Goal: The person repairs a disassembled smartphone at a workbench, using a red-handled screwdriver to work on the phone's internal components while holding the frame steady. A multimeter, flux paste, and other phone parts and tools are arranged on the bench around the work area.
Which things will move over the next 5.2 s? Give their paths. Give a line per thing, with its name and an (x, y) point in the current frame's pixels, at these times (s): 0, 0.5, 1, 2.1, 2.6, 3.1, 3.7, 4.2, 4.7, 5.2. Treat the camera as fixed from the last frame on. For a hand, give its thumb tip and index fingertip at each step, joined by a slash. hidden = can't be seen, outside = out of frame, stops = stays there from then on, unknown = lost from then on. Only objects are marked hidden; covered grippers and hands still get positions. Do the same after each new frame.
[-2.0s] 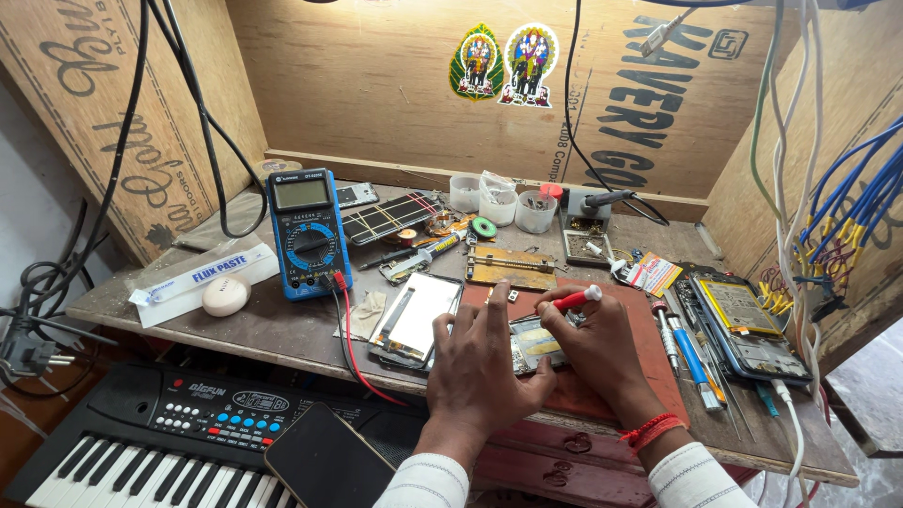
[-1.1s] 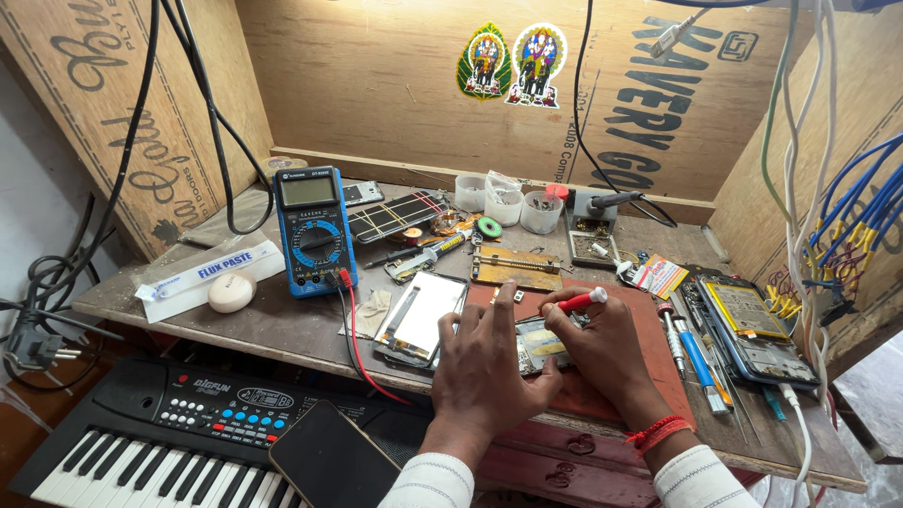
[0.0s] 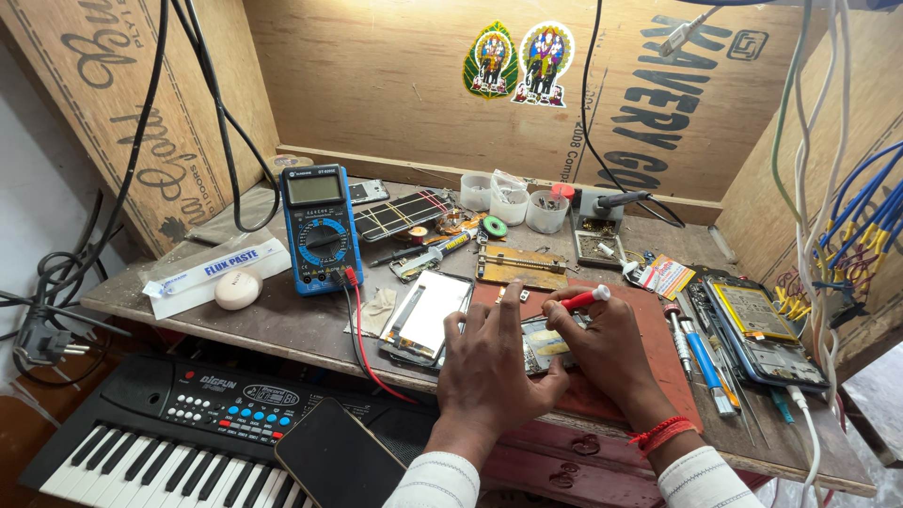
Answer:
red-handled screwdriver: (573, 302) (569, 308) (583, 298) (583, 299) (588, 298) (595, 297) (606, 295) (615, 294) (624, 295) (631, 294)
right hand: (549, 307)/(550, 307) (547, 314)/(545, 310) (560, 299)/(560, 301) (560, 301)/(561, 303) (565, 299)/(566, 302) (573, 295)/(574, 301) (583, 292)/(583, 298) (592, 292)/(591, 298) (602, 290)/(599, 300) (607, 290)/(607, 297)

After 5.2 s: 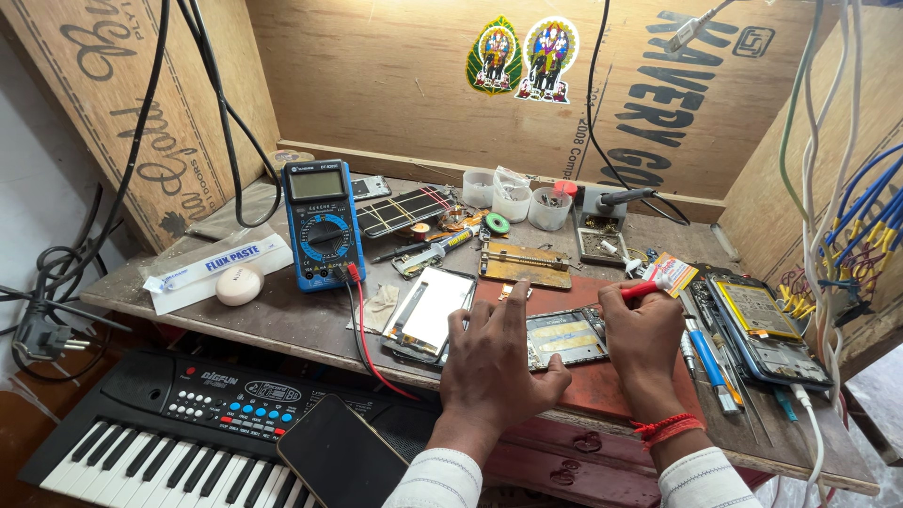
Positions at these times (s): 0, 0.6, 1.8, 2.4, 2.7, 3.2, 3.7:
red-handled screwdriver: (632, 292) (639, 293) (652, 288) (642, 305) (648, 299) (633, 300) (633, 298)
left hand: (551, 364)/(520, 277) (552, 365)/(521, 276) (562, 363)/(528, 332) (558, 361)/(527, 330) (558, 359)/(529, 332) (560, 359)/(529, 318) (597, 372)/(569, 299)
right hand: (609, 288)/(608, 295) (616, 286)/(620, 298) (620, 282)/(626, 275) (628, 306)/(620, 290) (635, 307)/(627, 285) (624, 307)/(616, 288) (628, 307)/(618, 289)

